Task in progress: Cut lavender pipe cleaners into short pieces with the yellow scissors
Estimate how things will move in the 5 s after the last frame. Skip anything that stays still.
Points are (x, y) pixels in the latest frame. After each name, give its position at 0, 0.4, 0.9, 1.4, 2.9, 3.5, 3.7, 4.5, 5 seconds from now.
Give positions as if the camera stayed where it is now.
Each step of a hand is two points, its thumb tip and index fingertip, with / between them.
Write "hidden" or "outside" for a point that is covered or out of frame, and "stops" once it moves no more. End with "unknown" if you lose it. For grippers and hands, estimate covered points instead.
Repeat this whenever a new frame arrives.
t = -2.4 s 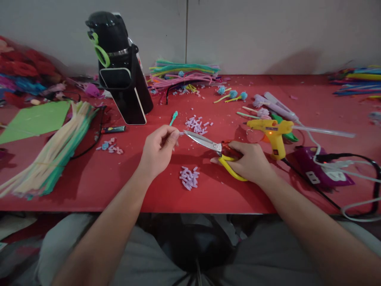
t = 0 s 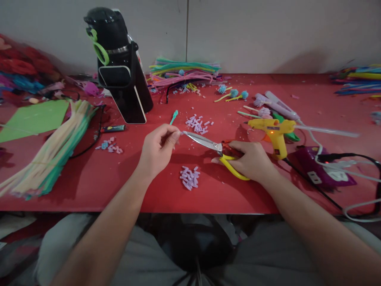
left hand: (180, 132)/(180, 139) (180, 133)/(180, 138) (179, 132)/(179, 143) (178, 131)/(178, 145) (179, 130)/(177, 146) (181, 130)/(179, 145) stops

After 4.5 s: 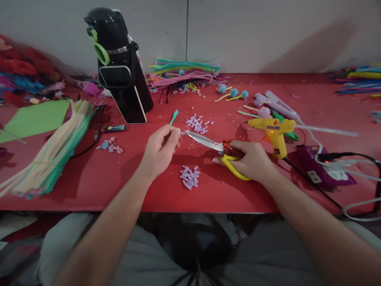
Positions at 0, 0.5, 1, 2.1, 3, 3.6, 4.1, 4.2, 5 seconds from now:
yellow-handled scissors: (221, 148) (219, 147) (221, 148) (221, 147) (223, 145) (233, 135) (227, 139) stops
short lavender pipe cleaner piece: hidden hidden hidden hidden hidden hidden hidden (193, 124) (188, 119)
left hand: (181, 130)/(180, 142) (181, 131)/(181, 143) (180, 131)/(179, 146) (181, 130)/(180, 146) (183, 136)/(181, 148) (183, 141)/(180, 147) (191, 126)/(190, 127) (191, 126)/(190, 127) (188, 121)/(184, 123)
right hand: (213, 159)/(238, 158) (213, 158)/(236, 157) (213, 160)/(239, 158) (214, 159)/(237, 158) (215, 156)/(240, 157) (222, 145)/(246, 151) (218, 150)/(238, 154) stops

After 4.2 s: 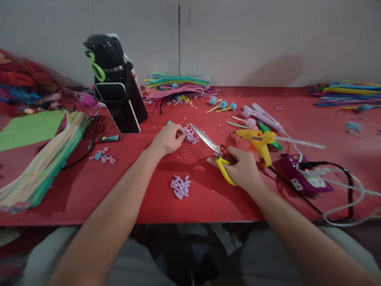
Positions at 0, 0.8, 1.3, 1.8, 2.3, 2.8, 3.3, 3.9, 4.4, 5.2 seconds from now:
yellow-handled scissors: (218, 150) (217, 149) (214, 153) (208, 160) stops
short lavender pipe cleaner piece: (186, 135) (180, 131) (162, 149) (163, 146) (169, 148) stops
left hand: (184, 137)/(183, 137) (180, 133)/(176, 135) (163, 151)/(161, 147) (161, 142)/(160, 154) (166, 144)/(165, 157) (167, 145)/(166, 157) (167, 145)/(166, 157) (168, 147)/(167, 156) stops
right hand: (208, 160)/(227, 164) (207, 161)/(227, 164) (205, 164)/(226, 166) (202, 170)/(221, 169) stops

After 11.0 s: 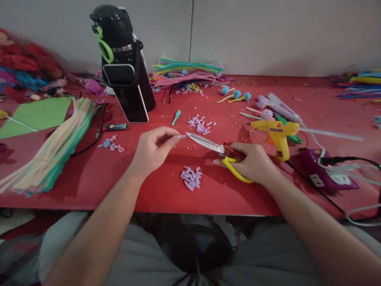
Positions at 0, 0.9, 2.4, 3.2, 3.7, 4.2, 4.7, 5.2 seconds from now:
left hand: (181, 139)/(180, 138) (180, 137)/(180, 139) (179, 136)/(180, 141) (181, 137)/(180, 143) (180, 137)/(179, 146) stops

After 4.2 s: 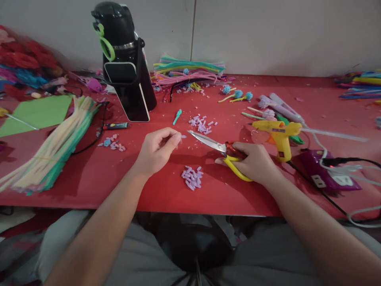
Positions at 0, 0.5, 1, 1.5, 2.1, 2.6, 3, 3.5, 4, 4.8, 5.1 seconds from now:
yellow-handled scissors: (223, 149) (223, 151) (223, 151) (228, 144) (239, 135) (238, 134) (233, 136) (217, 148) (214, 150) (216, 148) (216, 146)
short lavender pipe cleaner piece: (183, 137) (185, 137) (184, 136) (190, 149) hidden hidden hidden hidden hidden hidden hidden
short lavender pipe cleaner piece: hidden hidden hidden hidden hidden hidden (189, 117) (180, 128) (182, 131) (188, 118) (188, 116)
left hand: (180, 135)/(180, 144) (182, 134)/(181, 146) (181, 134)/(180, 146) (188, 148)/(189, 154) (194, 136)/(193, 140) (204, 131)/(203, 132) (188, 120)/(185, 123) (180, 132)/(166, 125) (181, 135)/(173, 128) (187, 121)/(186, 129) (188, 119)/(188, 126)
right hand: (215, 161)/(241, 160) (215, 164)/(238, 161) (216, 164)/(236, 161) (218, 156)/(241, 158) (226, 144)/(250, 152) (225, 144)/(245, 150) (223, 147)/(241, 152) (211, 161)/(233, 161) (210, 160)/(230, 163) (216, 156)/(227, 161) (216, 155)/(228, 162)

